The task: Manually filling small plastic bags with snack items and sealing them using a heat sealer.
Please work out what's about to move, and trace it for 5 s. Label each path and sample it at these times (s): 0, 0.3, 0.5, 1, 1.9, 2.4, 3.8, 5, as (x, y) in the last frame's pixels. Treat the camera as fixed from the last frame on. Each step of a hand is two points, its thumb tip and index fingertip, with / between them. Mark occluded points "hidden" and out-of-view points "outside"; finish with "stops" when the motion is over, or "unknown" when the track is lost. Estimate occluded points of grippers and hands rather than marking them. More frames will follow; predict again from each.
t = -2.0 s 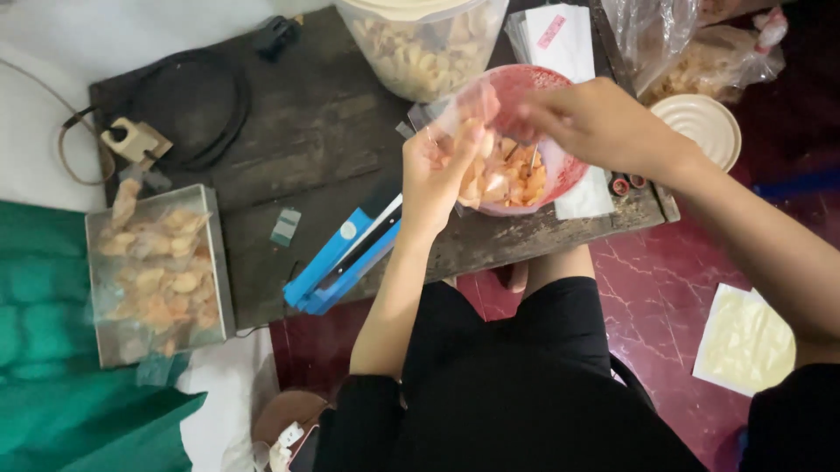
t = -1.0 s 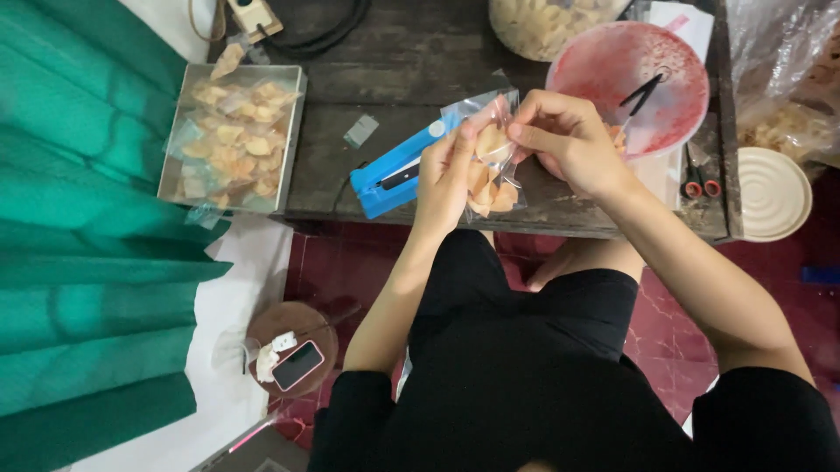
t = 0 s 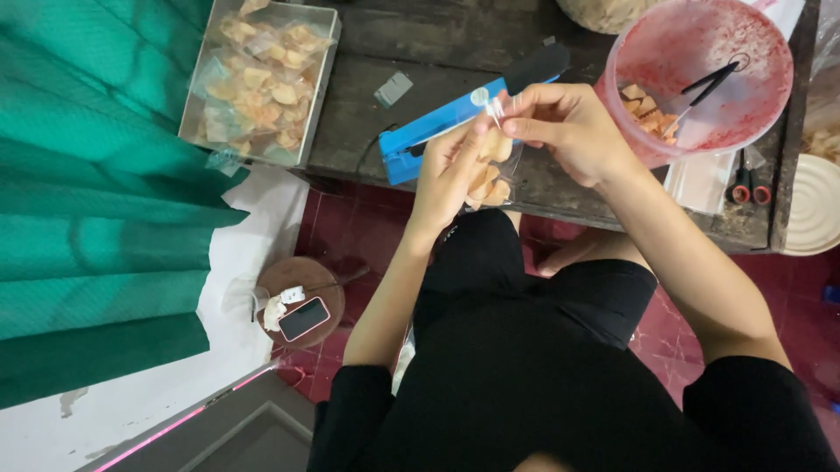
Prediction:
small clear plastic bag of snack chips: (491, 157) (499, 159) (496, 161) (477, 181) (493, 167) (489, 157) (504, 165) (629, 147)
left hand: (486, 125)/(506, 98) (488, 123)/(509, 99) (480, 126)/(504, 102) (460, 141)/(476, 167) (489, 155)/(483, 136) (485, 148)/(477, 131) (501, 162)/(494, 135) (619, 162)/(626, 105)
right hand: (503, 129)/(502, 123) (509, 123)/(516, 123) (507, 125)/(507, 117) (477, 171)/(490, 123) (486, 151)/(484, 132) (477, 149)/(478, 125) (500, 163)/(500, 131) (652, 172)/(694, 117)

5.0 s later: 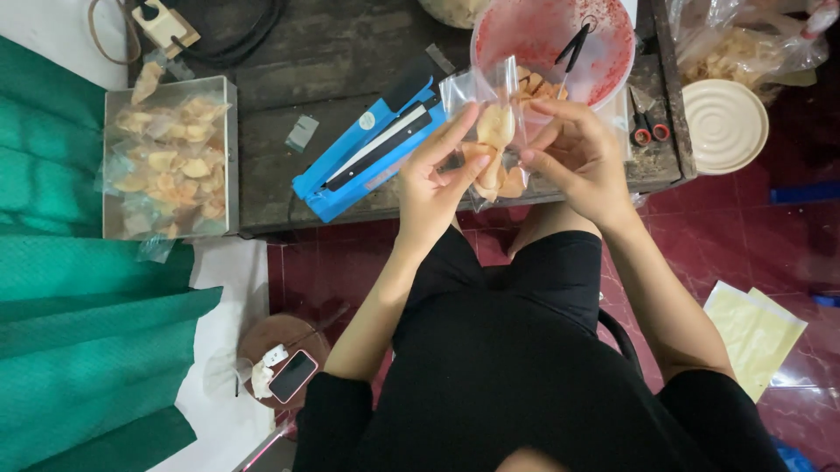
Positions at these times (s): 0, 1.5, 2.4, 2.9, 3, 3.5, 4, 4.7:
small clear plastic bag of snack chips: (492, 142) (519, 123) (530, 128) (521, 140) (509, 148) (499, 146) (503, 138) (484, 129)
left hand: (486, 158)/(469, 108) (529, 193)/(532, 126) (521, 198)/(520, 114) (531, 192)/(518, 118) (524, 185)/(523, 128) (489, 159)/(485, 110) (520, 167)/(500, 98) (510, 193)/(481, 88)
right hand: (524, 157)/(537, 99) (542, 171)/(542, 127) (551, 146)/(587, 141) (538, 159)/(564, 157) (530, 165)/(553, 164) (527, 165)/(528, 166) (525, 150)/(528, 143) (519, 162)/(528, 170)

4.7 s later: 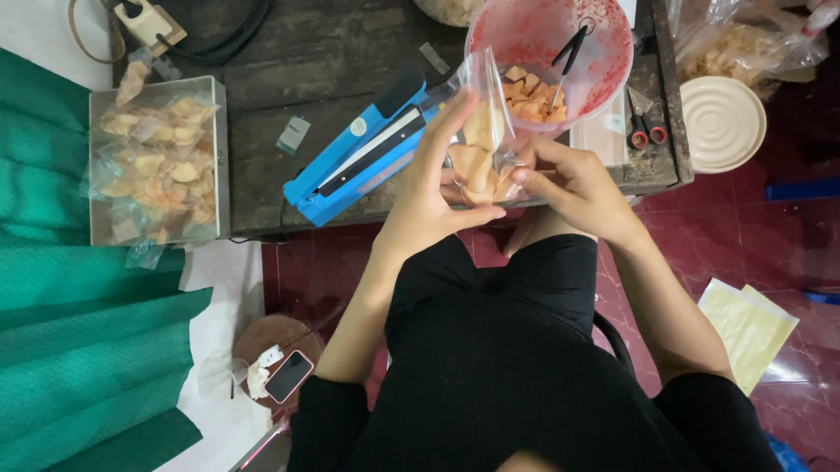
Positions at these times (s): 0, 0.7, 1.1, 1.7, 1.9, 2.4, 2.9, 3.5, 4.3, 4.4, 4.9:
small clear plastic bag of snack chips: (479, 142) (484, 142) (495, 158) (503, 173) (503, 174) (484, 167) (426, 175) (414, 195) (394, 176) stops
left hand: (506, 208)/(475, 103) (494, 218)/(463, 96) (493, 233)/(482, 107) (499, 194)/(496, 116) (494, 171)/(496, 112) (472, 181)/(452, 108) (423, 198)/(384, 126) (407, 200)/(377, 154) (325, 189)/(320, 157) (310, 164)/(286, 130) (329, 124)/(318, 115)
right hand: (515, 174)/(524, 183) (524, 183)/(536, 186) (525, 161)/(506, 132) (509, 164)/(502, 161) (504, 164)/(497, 161) (477, 171)/(467, 149) (418, 190)/(406, 153) (400, 199)/(386, 180) (382, 174)/(371, 164) (385, 174)/(374, 165) (378, 170)/(368, 163)

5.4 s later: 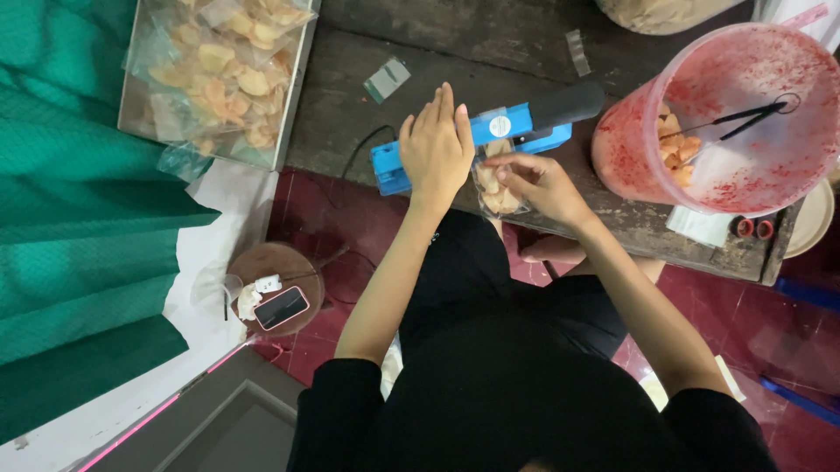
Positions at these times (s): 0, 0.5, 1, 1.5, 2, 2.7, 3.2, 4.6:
left hand: (462, 110)/(445, 86) (462, 112)/(448, 91) (464, 109)/(454, 96) (463, 109)/(453, 93) (466, 107)/(461, 94) (466, 109)/(466, 89) (466, 111)/(466, 106) (469, 110)/(468, 111)
right hand: (498, 173)/(484, 165) (497, 174)/(483, 166) (506, 178)/(493, 165) (522, 49)/(517, 27) (532, 41)/(522, 25) (529, 46)/(518, 44) stops

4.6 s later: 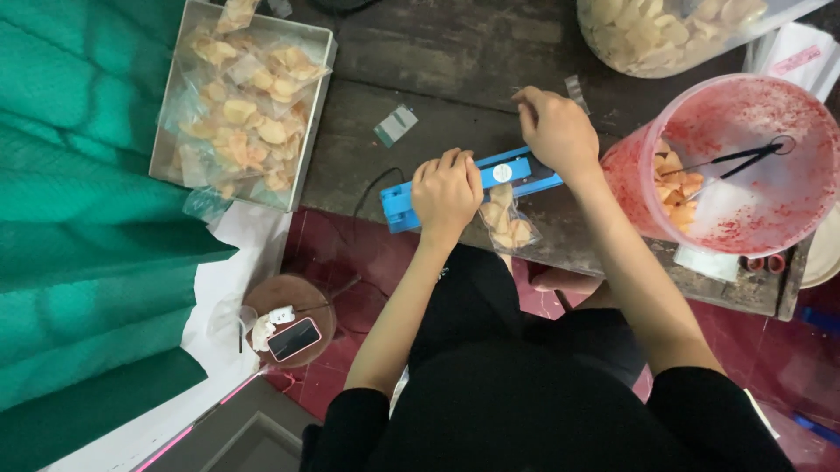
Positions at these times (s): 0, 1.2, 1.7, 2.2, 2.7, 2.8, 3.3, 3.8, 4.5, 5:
small clear plastic bag of snack chips: (505, 218) (499, 214) (510, 219) (597, 255) (723, 326) (740, 347) (655, 287) (519, 232) (506, 220) (503, 223)
left hand: (470, 159)/(470, 159) (477, 236)/(492, 228) (491, 246)/(501, 232) (592, 272)/(590, 228) (736, 354)/(737, 313) (738, 360)/(755, 312) (620, 246)/(624, 205) (426, 159)/(430, 142) (466, 129)/(462, 127) (462, 136)/(463, 132)
right hand: (524, 106)/(521, 100) (500, 214)/(502, 213) (506, 221)/(512, 222) (586, 278)/(595, 278) (698, 351)/(709, 311) (788, 376)/(717, 306) (663, 313)/(651, 296) (519, 234)/(522, 239) (506, 207)/(506, 215) (504, 209)/(503, 213)

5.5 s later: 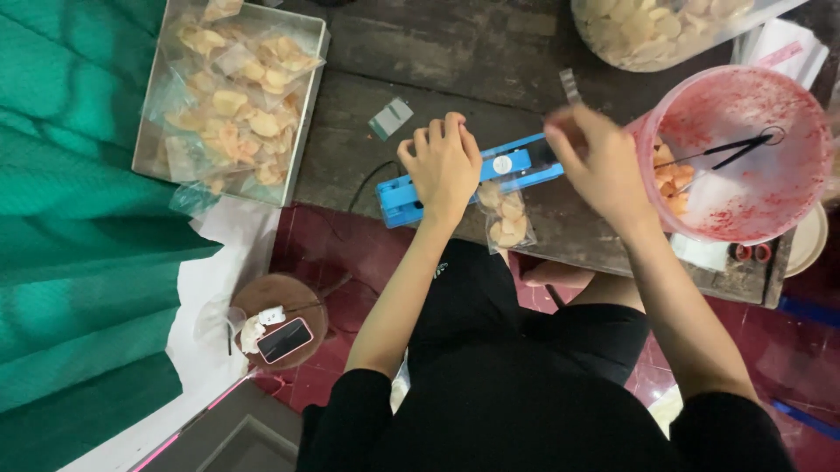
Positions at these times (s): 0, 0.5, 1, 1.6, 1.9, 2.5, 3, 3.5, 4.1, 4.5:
small clear plastic bag of snack chips: (505, 216) (505, 216) (505, 216) (505, 216) (505, 216) (505, 216) (505, 216) (497, 213) (518, 217) (593, 252)
left hand: (461, 127)/(462, 127) (462, 128)/(464, 126) (465, 126)/(466, 125) (465, 126)/(465, 130) (467, 126)/(467, 130) (464, 126)/(468, 132) (435, 164)/(452, 172) (471, 229)/(483, 231) (496, 231)/(509, 221) (584, 255)/(583, 215)
right hand: (540, 130)/(545, 124) (523, 85)/(528, 86) (526, 90)/(528, 94) (525, 92)/(529, 93) (527, 91)/(530, 92) (527, 90)/(531, 89) (536, 111)/(530, 106) (497, 197)/(495, 212) (509, 215)/(521, 223) (588, 260)/(586, 252)

